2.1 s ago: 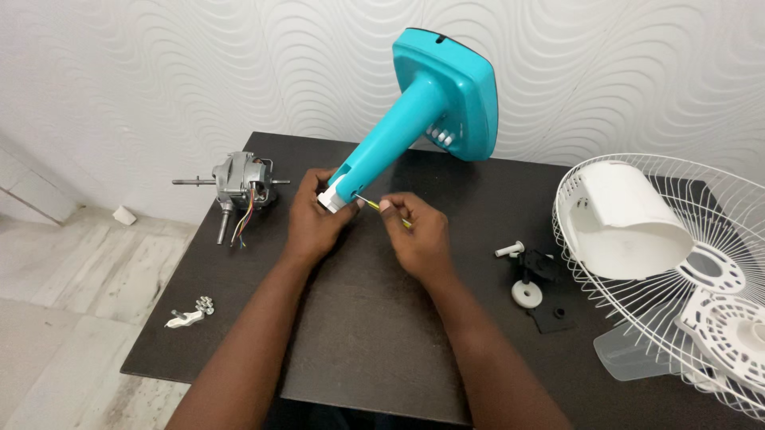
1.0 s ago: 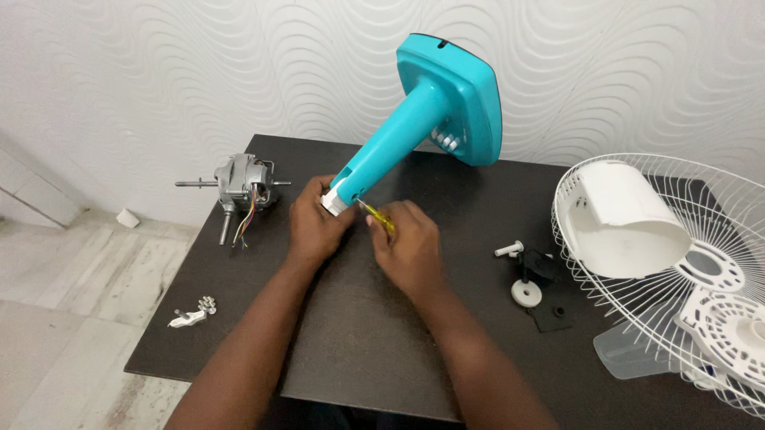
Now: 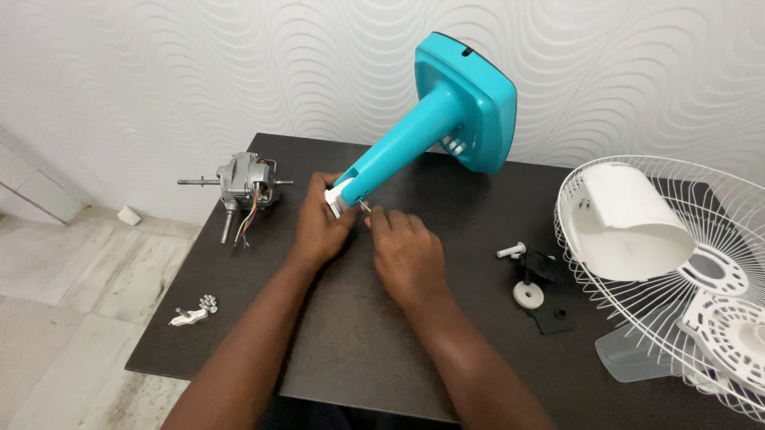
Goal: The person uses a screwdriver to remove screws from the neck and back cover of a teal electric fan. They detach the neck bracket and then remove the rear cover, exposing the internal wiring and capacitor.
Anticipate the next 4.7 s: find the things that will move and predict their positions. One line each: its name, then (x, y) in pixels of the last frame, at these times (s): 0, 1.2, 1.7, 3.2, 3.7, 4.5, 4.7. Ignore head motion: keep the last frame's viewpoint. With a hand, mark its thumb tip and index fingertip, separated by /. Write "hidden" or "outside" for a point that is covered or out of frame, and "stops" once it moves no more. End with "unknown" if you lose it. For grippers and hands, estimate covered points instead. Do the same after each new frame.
teal fan stand: (441, 110) (439, 110) (436, 107) (430, 105) stops
right hand: (369, 221)/(377, 213) (379, 211)/(385, 186) (379, 206)/(385, 182) (377, 220)/(374, 183) (374, 221)/(376, 183) (377, 212)/(381, 188) (378, 217)/(379, 193)

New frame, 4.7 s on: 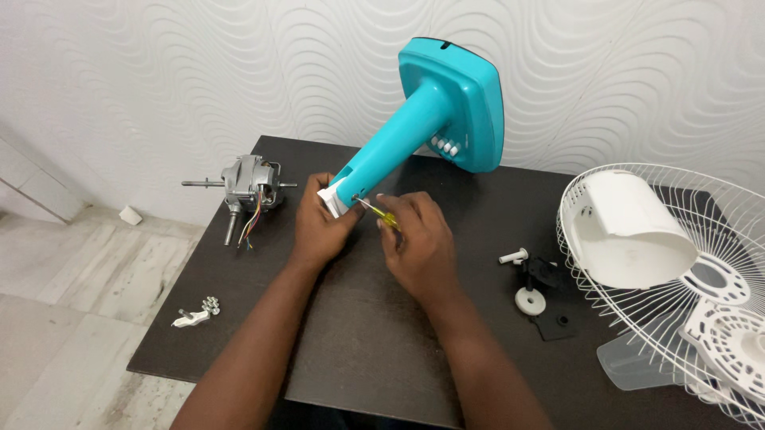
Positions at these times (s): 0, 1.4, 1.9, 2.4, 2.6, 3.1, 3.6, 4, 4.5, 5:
teal fan stand: (428, 110) (454, 120) (459, 122) (443, 116) (440, 116) (411, 101) (416, 102) stops
yellow screwdriver: (382, 215) (401, 209) (397, 212) (396, 199) (393, 200) (385, 215) stops
white plastic neck bracket: (332, 201) (349, 210) (347, 209) (339, 201) (337, 201) (324, 194) (327, 195) stops
right hand: (382, 221)/(383, 196) (373, 216)/(382, 212) (367, 216)/(379, 215) (387, 207)/(390, 181) (384, 208)/(391, 188) (382, 216)/(383, 200) (384, 218)/(385, 200) (381, 217)/(394, 188) stops

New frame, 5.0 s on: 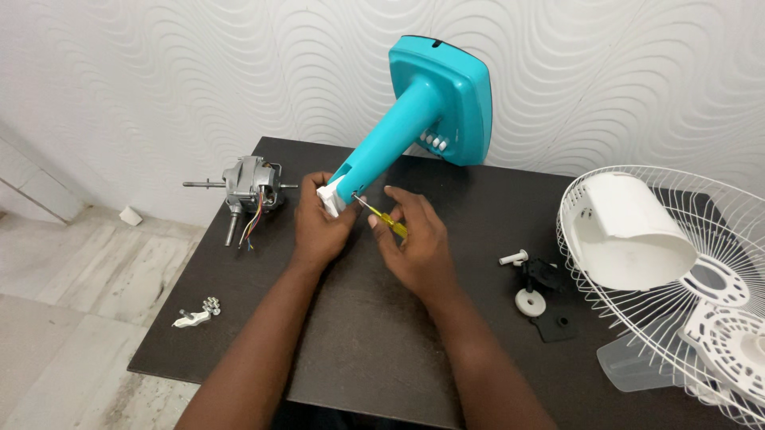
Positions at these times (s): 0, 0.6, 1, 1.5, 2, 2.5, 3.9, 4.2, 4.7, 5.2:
teal fan stand: (421, 105) (426, 106) (429, 106) (451, 120) (453, 121) (459, 125) (461, 133) stops
yellow screwdriver: (384, 217) (384, 221) (385, 217) (384, 221) (383, 224) (404, 206) (414, 205) stops
white plastic neck bracket: (330, 198) (333, 199) (335, 201) (347, 206) (347, 206) (353, 213) (360, 232) stops
left hand: (362, 199)/(335, 181) (365, 200)/(338, 181) (363, 203)/(337, 181) (372, 212)/(358, 176) (373, 217)/(355, 179) (377, 220)/(359, 189) (349, 193)/(353, 198) (351, 201)/(357, 192) (331, 260)/(320, 251) (279, 295)/(273, 295)
right hand: (376, 222)/(388, 191) (379, 215)/(386, 196) (383, 224)/(387, 210) (375, 224)/(376, 209) (373, 226)/(373, 205) (377, 211)/(395, 210) (379, 227)/(398, 195) stops

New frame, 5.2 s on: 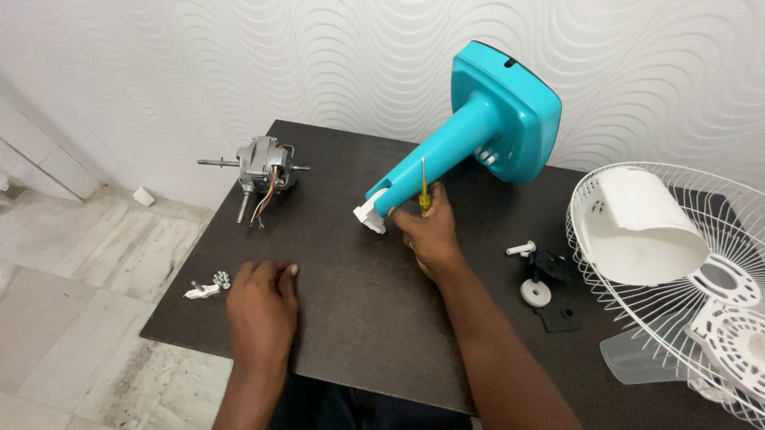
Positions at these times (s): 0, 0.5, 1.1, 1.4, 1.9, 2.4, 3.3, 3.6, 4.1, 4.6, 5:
teal fan stand: (477, 122) (478, 123) (482, 123) (482, 122) (486, 123) (486, 120) (490, 126) (496, 122) (492, 121) stops
left hand: (290, 270)/(284, 270) (279, 261)/(273, 261) (280, 254)/(275, 257) (280, 256)/(273, 254) (286, 254)/(274, 252) (290, 251)/(278, 246) (379, 226)/(352, 186) (398, 219)/(388, 178) (391, 213)/(378, 180) (391, 217)/(381, 184) (385, 221)/(382, 189)
right hand: (390, 210)/(410, 184) (389, 211)/(411, 181) (390, 209)/(413, 178) (390, 207)/(412, 182) (392, 207)/(414, 180) (391, 202)/(412, 179) (396, 209)/(416, 185) (397, 202)/(420, 178) (401, 205)/(418, 178) (401, 206)/(419, 177) (403, 207)/(422, 173)

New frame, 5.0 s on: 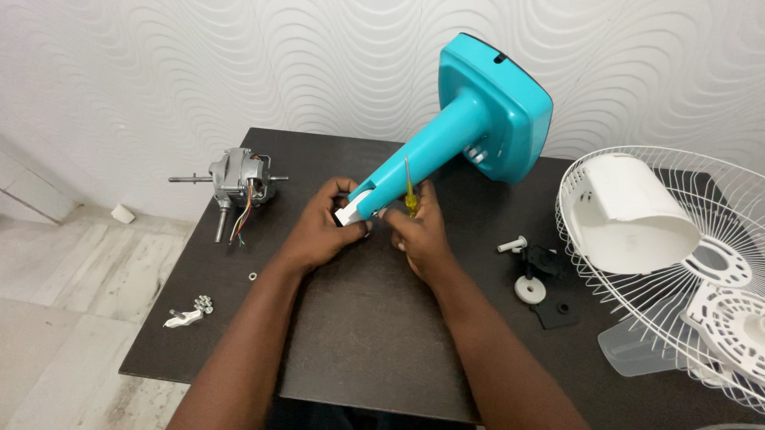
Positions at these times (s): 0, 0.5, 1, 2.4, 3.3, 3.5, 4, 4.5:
teal fan stand: (465, 118) (460, 120) (460, 124) (452, 121) (461, 119) (459, 117) (454, 119) (440, 123)
yellow screwdriver: (410, 192) (401, 193) (397, 197) (418, 190) (429, 183) (440, 182) (434, 181) (432, 181)
white plastic neck bracket: (349, 213) (344, 212) (343, 212) (343, 212) (345, 222) (349, 224) (343, 225) (343, 239)
long metal bolt: (377, 214) hidden hidden (386, 215) (400, 212) (412, 211) stops
left hand: (368, 228)/(362, 195) (361, 226)/(359, 198) (356, 226)/(352, 197) (354, 226)/(351, 196) (361, 233)/(362, 201) (375, 232)/(364, 201) (368, 211)/(361, 203) (358, 203)/(363, 222)
right hand: (385, 212)/(402, 176) (372, 212)/(399, 180) (369, 217)/(403, 178) (399, 207)/(396, 197) (408, 210)/(407, 188) (415, 197)/(413, 186) (405, 201)/(408, 185) (401, 196)/(395, 184)

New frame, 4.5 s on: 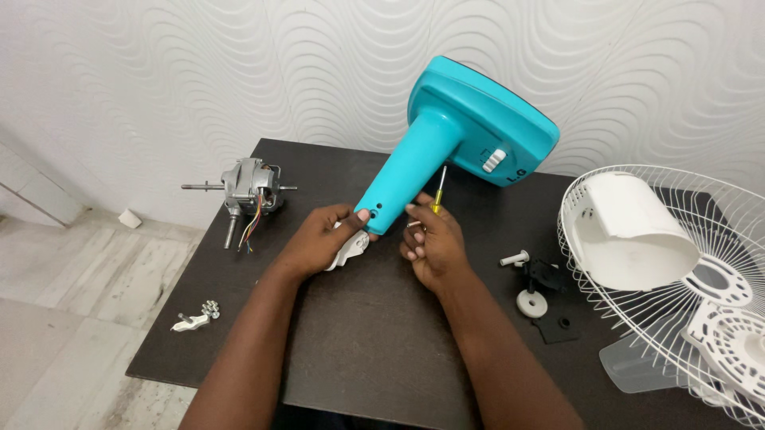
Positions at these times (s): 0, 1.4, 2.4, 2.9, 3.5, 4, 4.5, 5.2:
teal fan stand: (449, 136) (460, 152) stops
yellow screwdriver: (440, 192) (434, 202) (396, 216) (354, 242) (352, 245) (342, 255) (339, 258) (345, 253)
white plastic neck bracket: (350, 247) (337, 229) (326, 228) (320, 230) stops
small metal nut: (258, 283) (258, 283) (258, 283) (258, 283) hidden hidden (305, 267) (305, 267)
long metal bolt: (415, 223) (407, 226) (366, 244) (343, 253) (335, 256) (321, 268) stops
left hand: (367, 212)/(371, 231) (330, 192)/(328, 201) (302, 199)/(312, 187) (264, 282)/(242, 267) (286, 273)/(287, 273) (300, 268)/(303, 255) (301, 273)/(303, 259) (309, 275)/(310, 260)
right hand: (409, 206)/(403, 194) (405, 203)/(412, 214) (369, 215)/(385, 226) (337, 258)/(344, 251) (336, 261)/(339, 252) (325, 276)/(326, 263) stops

